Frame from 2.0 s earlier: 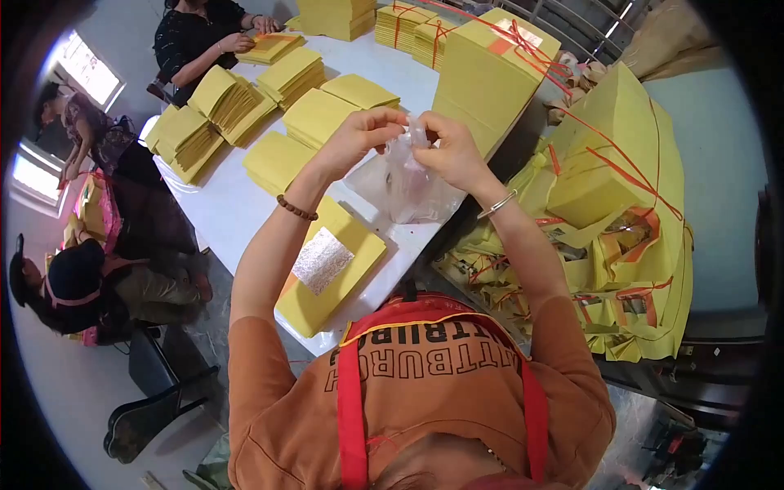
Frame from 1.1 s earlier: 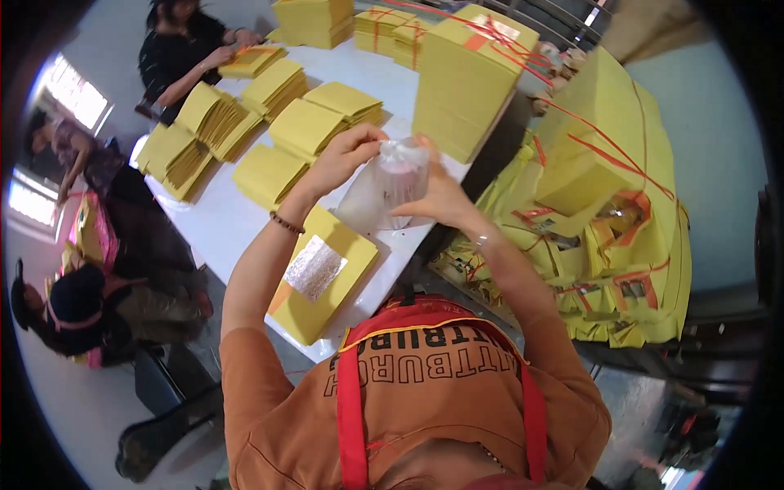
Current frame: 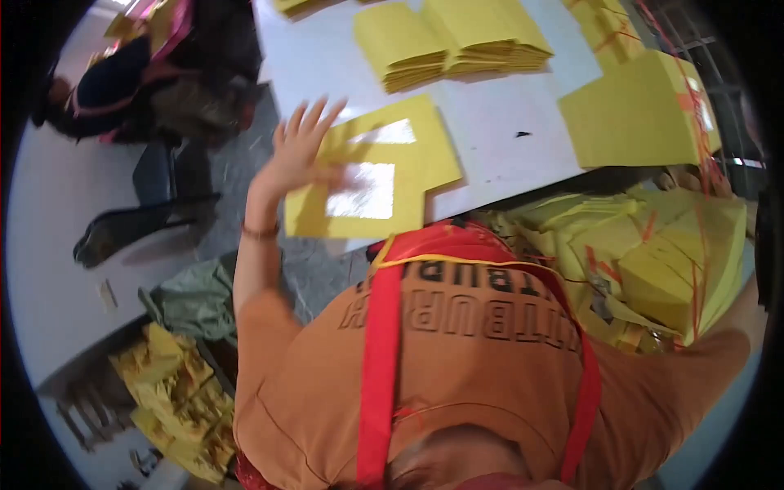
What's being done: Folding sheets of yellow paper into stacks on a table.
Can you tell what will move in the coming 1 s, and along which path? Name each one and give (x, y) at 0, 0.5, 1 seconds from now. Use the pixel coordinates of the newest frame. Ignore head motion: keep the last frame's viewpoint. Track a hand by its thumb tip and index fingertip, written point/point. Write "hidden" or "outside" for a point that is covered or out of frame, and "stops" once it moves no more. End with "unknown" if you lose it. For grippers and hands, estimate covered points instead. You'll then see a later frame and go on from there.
clear plastic bag with a pink cup inside: hidden (703, 101) (685, 109)
left hand: (345, 176)/(340, 107) (345, 215)/(326, 161) (291, 192)/(293, 175)
right hand: (690, 90)/(684, 82) (727, 100)/(737, 127) (691, 107)/(709, 130)

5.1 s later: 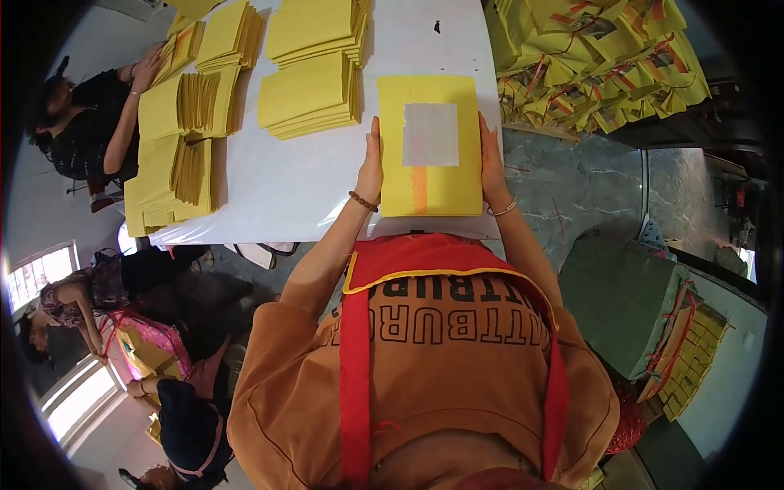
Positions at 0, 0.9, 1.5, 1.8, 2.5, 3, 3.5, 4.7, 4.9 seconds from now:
left hand: (367, 131)/(379, 116) (357, 147)/(363, 130) (397, 183)/(382, 151) (404, 217)/(411, 190) (402, 199)/(398, 196) (398, 193)/(398, 189) (395, 192)/(399, 189) (399, 218)/(426, 181) (401, 218)/(424, 183)
right hand: (489, 130)/(474, 111) (470, 169)/(468, 136) (478, 178)/(473, 144) (458, 198)/(454, 187) (474, 196)/(460, 180) (459, 199)/(458, 179) (460, 197)/(458, 177) unknown

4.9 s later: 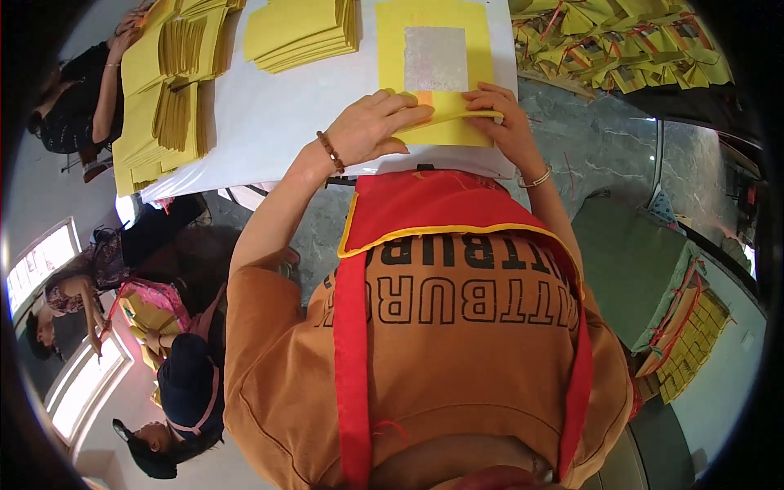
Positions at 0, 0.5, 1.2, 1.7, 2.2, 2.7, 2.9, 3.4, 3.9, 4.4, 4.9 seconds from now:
thin batch of yellow sheets: (435, 71) (435, 71) (436, 66) (439, 88) (440, 95) (434, 81) stops
left hand: (402, 149)/(429, 110) (405, 142)/(420, 106) (407, 113)/(419, 97) (389, 126)/(417, 106) (399, 114)/(396, 110) (398, 86)/(394, 92) (397, 88)/(391, 95) (449, 110)/(450, 77) (442, 117)/(445, 83) (441, 121)/(431, 68) (446, 132)/(448, 80)

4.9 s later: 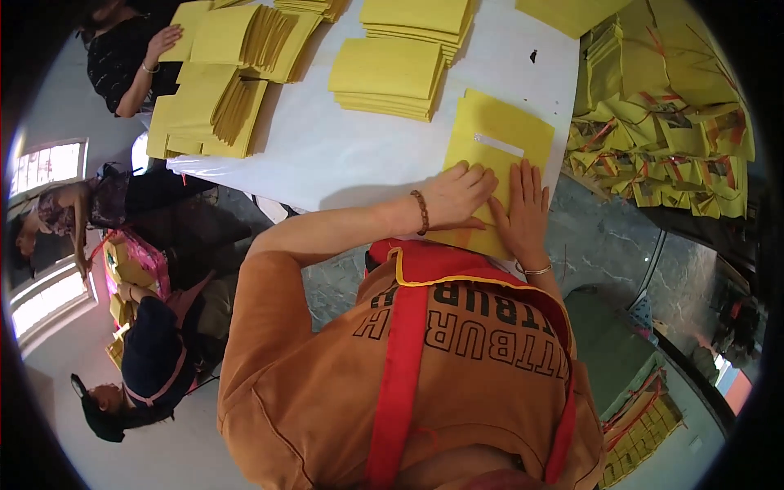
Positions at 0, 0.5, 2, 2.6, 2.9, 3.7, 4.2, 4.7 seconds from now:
stack of flat yellow sheets with silver squares: (502, 129) (502, 129) (502, 129) (502, 129) (490, 178) (493, 174) (506, 138) (506, 138)
thin batch of yellow sheets: (490, 179) (479, 134) (397, 73) (382, 68) stops
left hand: (480, 225)/(497, 181) (453, 153)/(485, 127) (379, 109)/(401, 71) (431, 188)/(428, 140) (453, 230)/(442, 166) (443, 237)/(465, 205) (451, 221)/(452, 213) (451, 212)/(449, 208)
right hand: (494, 198)/(517, 165) (584, 192)/(586, 169) (528, 213)/(535, 196) (515, 212)/(533, 186) (528, 206)/(545, 181) (518, 210)/(522, 192) (525, 210)/(510, 205) (536, 209)/(509, 205)

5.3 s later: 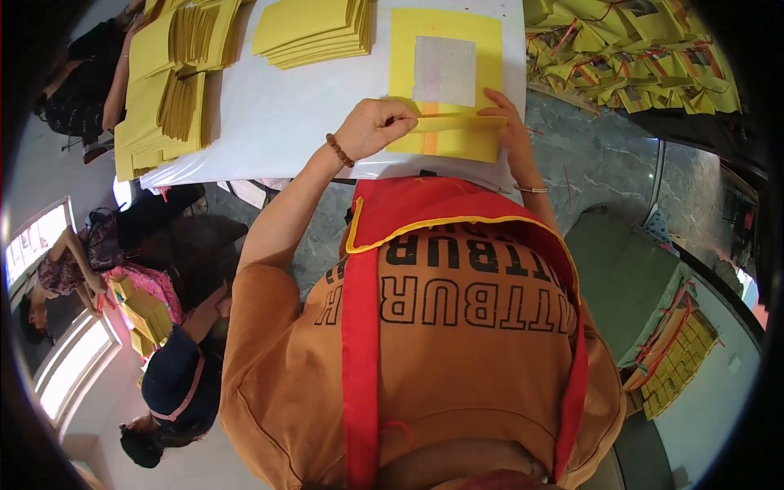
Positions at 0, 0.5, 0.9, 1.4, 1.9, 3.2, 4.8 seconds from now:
thin batch of yellow sheets: (446, 78) (446, 88) (449, 123) (451, 89) (450, 88) (451, 91) (290, 22)
left hand: (409, 125)/(408, 125) (390, 123)/(414, 93) (398, 149)/(417, 132) (408, 85)/(395, 98) (412, 84)/(391, 72) (452, 125)/(457, 78) (275, 44)/(294, 18)
right hand: (503, 120)/(483, 116) (485, 134)/(483, 117) (490, 161)/(483, 148) (495, 103)/(501, 88) (491, 102)/(498, 86) (453, 101)/(459, 69) (356, 53)/(347, 30)

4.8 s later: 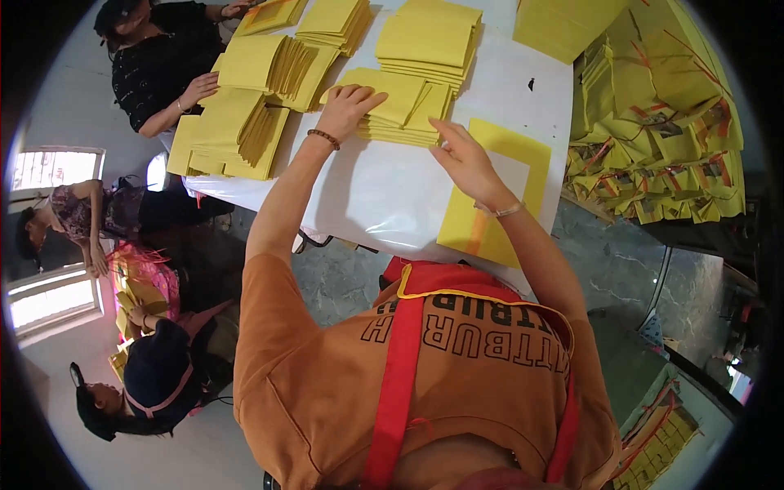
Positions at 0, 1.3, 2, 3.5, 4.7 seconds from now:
thin batch of yellow sheets: (380, 94) (402, 98) (406, 103) (397, 148) (379, 155)
stack of folded yellow paper: (394, 113) (401, 113) (406, 114) (398, 133) (380, 137)
left hand: (360, 109)/(384, 92) (374, 90)/(364, 87) (379, 89)/(368, 94) (361, 137)/(355, 110) (349, 142)/(337, 110)
right hand: (434, 149)/(431, 126) (432, 103)/(438, 95) (429, 116)/(452, 96) (422, 150)/(433, 113) (402, 153)/(416, 119)

